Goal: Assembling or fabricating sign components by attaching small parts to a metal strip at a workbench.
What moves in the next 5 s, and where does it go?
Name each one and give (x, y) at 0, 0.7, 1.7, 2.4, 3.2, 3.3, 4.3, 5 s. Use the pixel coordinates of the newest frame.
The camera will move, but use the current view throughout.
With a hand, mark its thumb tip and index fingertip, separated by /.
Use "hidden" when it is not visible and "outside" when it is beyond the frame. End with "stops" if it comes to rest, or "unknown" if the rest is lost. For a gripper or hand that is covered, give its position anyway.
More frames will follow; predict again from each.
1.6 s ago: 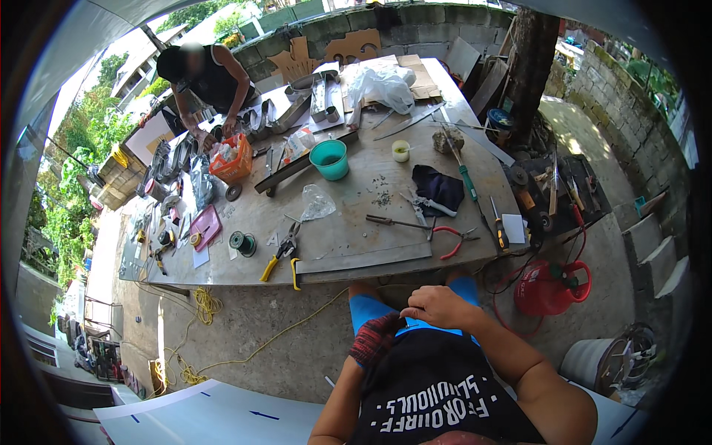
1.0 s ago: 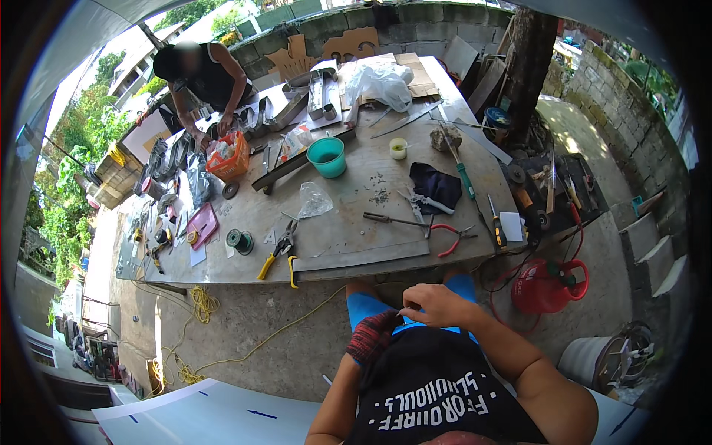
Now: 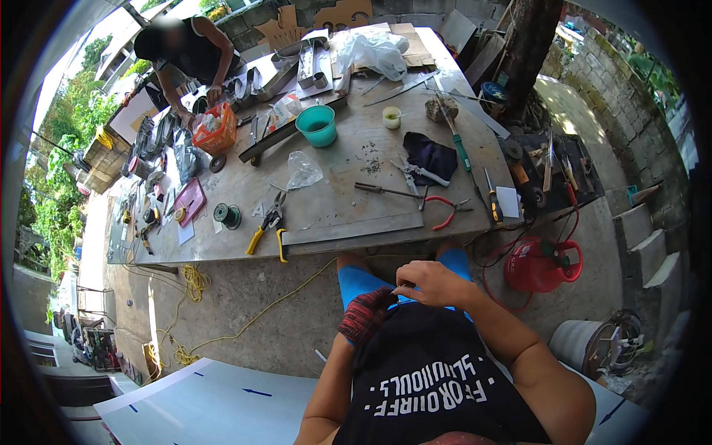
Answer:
small metal piece with bolts: (394, 294) (393, 284) (388, 280) stops
left hand: (390, 303)/(396, 294) (390, 295)/(389, 286) (383, 285)/(383, 279) (381, 286)/(382, 278) (379, 283)/(382, 278) (379, 283)/(383, 278) (380, 287)/(382, 277) (382, 289)/(382, 278)

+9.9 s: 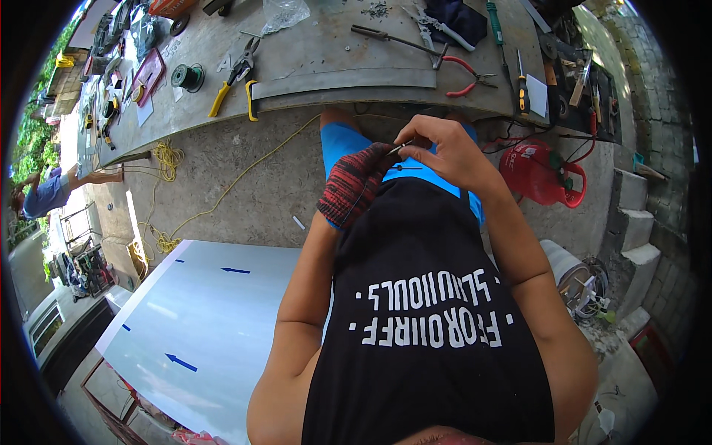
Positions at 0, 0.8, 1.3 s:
small metal piece with bolts: (395, 157) (397, 158) (412, 155)
right hand: (401, 152)/(404, 142) (401, 157)/(409, 151) (407, 154)/(417, 155)

